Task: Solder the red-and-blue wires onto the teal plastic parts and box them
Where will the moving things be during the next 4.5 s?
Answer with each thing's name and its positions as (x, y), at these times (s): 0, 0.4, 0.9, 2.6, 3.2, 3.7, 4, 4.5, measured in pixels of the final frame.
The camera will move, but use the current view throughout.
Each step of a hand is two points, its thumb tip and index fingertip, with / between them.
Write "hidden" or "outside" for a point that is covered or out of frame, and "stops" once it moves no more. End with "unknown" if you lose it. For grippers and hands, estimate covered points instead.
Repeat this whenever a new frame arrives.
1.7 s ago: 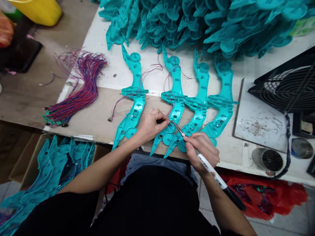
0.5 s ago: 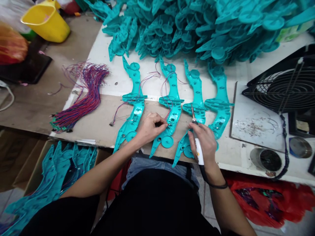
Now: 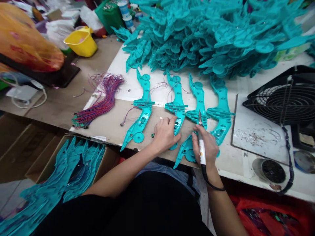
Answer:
soldering iron: (202, 147) (201, 141) (181, 128) (179, 131) (213, 106) (226, 96) (192, 107) (196, 132)
teal plastic bow-shaped part: (176, 108) (143, 100) (140, 100) stops
teal plastic bow-shaped part: (199, 115) (197, 112) (180, 103) (181, 105) (181, 112) stops
red-and-blue wire: hidden hidden (85, 86) outside outside (178, 113) (170, 113) (174, 109)
left hand: (179, 132)/(176, 117) (147, 126)/(145, 110) (88, 89)/(92, 90) outside outside (172, 130)/(171, 133) (173, 122)/(171, 123) (179, 125)/(174, 126)
right hand: (193, 134)/(196, 125) (191, 129)/(195, 119) (171, 123)/(174, 108) (172, 122)/(173, 112) (186, 89)/(198, 64) (194, 94)/(195, 84) (180, 102)/(175, 96) (179, 121)/(182, 114)

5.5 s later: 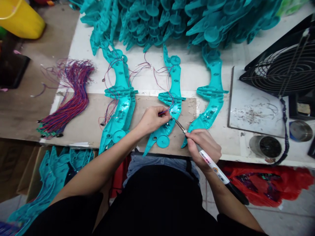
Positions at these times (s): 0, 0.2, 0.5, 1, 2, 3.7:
soldering iron: (209, 161) (206, 161) (205, 161) (192, 127) (206, 165) (223, 131)
red-and-blue wire: (167, 93) (167, 93) (166, 92) (167, 91) (161, 102) (160, 83)
left hand: (171, 116)/(168, 119) (170, 117)/(169, 119) (170, 117)/(168, 119) (171, 116)/(168, 118) (162, 123)/(163, 125) (171, 120)/(160, 101)
right hand: (189, 139)/(184, 135) (188, 140)/(183, 136) (188, 140)/(183, 136) (178, 114)/(180, 102) (183, 143)/(179, 139) (210, 114)/(212, 103)

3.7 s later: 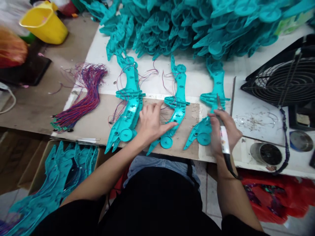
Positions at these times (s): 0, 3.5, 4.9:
soldering iron: (224, 136) (194, 130) (194, 137)
teal plastic bow-shaped part: (177, 103) (124, 93) (124, 93)
teal plastic bow-shaped part: (215, 99) (192, 97) (190, 105)
right hand: (212, 119)/(214, 109) (183, 113)/(191, 100) (188, 127)/(185, 116)

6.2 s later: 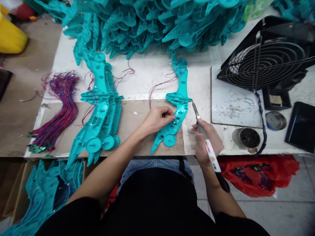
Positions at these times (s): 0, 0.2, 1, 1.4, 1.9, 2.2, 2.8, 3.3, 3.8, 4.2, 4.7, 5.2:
soldering iron: (209, 147) (216, 157) (213, 162) (214, 161) (290, 169) (293, 157) (298, 157) (228, 176) (225, 173) (227, 173) (206, 137) (198, 143)
teal plastic bow-shaped part: (179, 99) (179, 99) (179, 99) (179, 99) (179, 99) (179, 99) (180, 109) (181, 107) stops
red-and-blue wire: (152, 90) (152, 88) (152, 88) (152, 88) (159, 90) (159, 90) (157, 97) (154, 94) (154, 94) (154, 94) (153, 94) (152, 95)
left hand: (174, 117)/(173, 118) (176, 116)/(175, 118) (175, 118)/(175, 119) (176, 118)/(175, 119) (177, 120)/(176, 121) (179, 121)/(178, 122) (181, 127)/(180, 129) (179, 125)/(179, 127) (179, 125)/(179, 127) (179, 125)/(179, 126) (180, 124)/(180, 126) (176, 126)/(177, 128)
right hand: (196, 130)/(196, 119) (200, 137)/(197, 132) (195, 139)/(190, 136) (198, 139)/(194, 134) (274, 140)/(266, 134) (275, 130)/(268, 127) (279, 130)/(272, 126) (204, 150)/(202, 143) (201, 148)/(198, 142) (206, 148)/(204, 141) (188, 123)/(194, 109) (184, 127)/(183, 115)

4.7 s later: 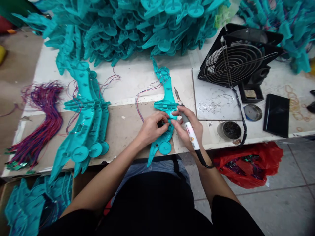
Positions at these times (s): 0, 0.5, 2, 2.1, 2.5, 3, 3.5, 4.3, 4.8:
soldering iron: (190, 131) (183, 137) (197, 171) (196, 173) (200, 171) (205, 165) (199, 144) (179, 133) (182, 128)
teal plastic bow-shaped part: (167, 106) (167, 106) (167, 106) (167, 106) (167, 106) (167, 106) (167, 106) (160, 103) (160, 102)
red-and-blue wire: (137, 96) (135, 97) (136, 96) (136, 96) (136, 96) (136, 96) (136, 97) (133, 107) (148, 91)
left hand: (167, 123)/(167, 124) (162, 124)/(164, 126) (161, 129)/(161, 131) (161, 129)/(161, 131) (161, 130)/(161, 131) (161, 130)/(161, 131) (153, 124)/(147, 115) (130, 122)/(130, 124) (146, 103)/(140, 101)
right hand: (173, 120)/(176, 107) (169, 125)/(167, 113) (180, 151)/(174, 147) (179, 151)/(173, 148) (182, 150)/(177, 146) (187, 146)/(183, 139) (187, 128)/(188, 119) (165, 124)/(170, 113) (168, 119)/(174, 108)

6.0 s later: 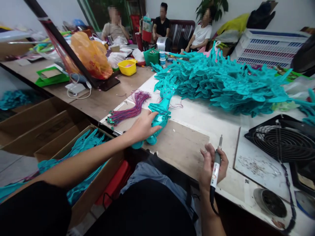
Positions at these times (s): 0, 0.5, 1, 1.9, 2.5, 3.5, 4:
soldering iron: (216, 170) (174, 130) (168, 133) (159, 133) (168, 137) (202, 147) (222, 153)
teal plastic bow-shaped part: (162, 115) (163, 113) (162, 109) (51, 185) (59, 176) (56, 174) hidden
teal plastic bow-shaped part: (160, 112) (161, 111) (157, 107) (48, 179) (56, 171) (51, 171) hidden
teal plastic bow-shaped part: (159, 110) (159, 108) (153, 104) (45, 173) (52, 167) (47, 168) hidden
teal plastic bow-shaped part: (159, 108) (160, 106) (154, 101) (43, 167) (48, 163) (42, 165) hidden
left hand: (160, 126)/(160, 115) (163, 116)/(160, 115) (157, 123)/(162, 117) (27, 199)/(39, 182) (36, 194)/(39, 186) (91, 148)/(84, 136) unknown
right hand: (206, 152)/(218, 148) (166, 121)/(176, 119) (153, 125)/(169, 117) (146, 134)/(161, 117) (154, 137)/(168, 121) unknown

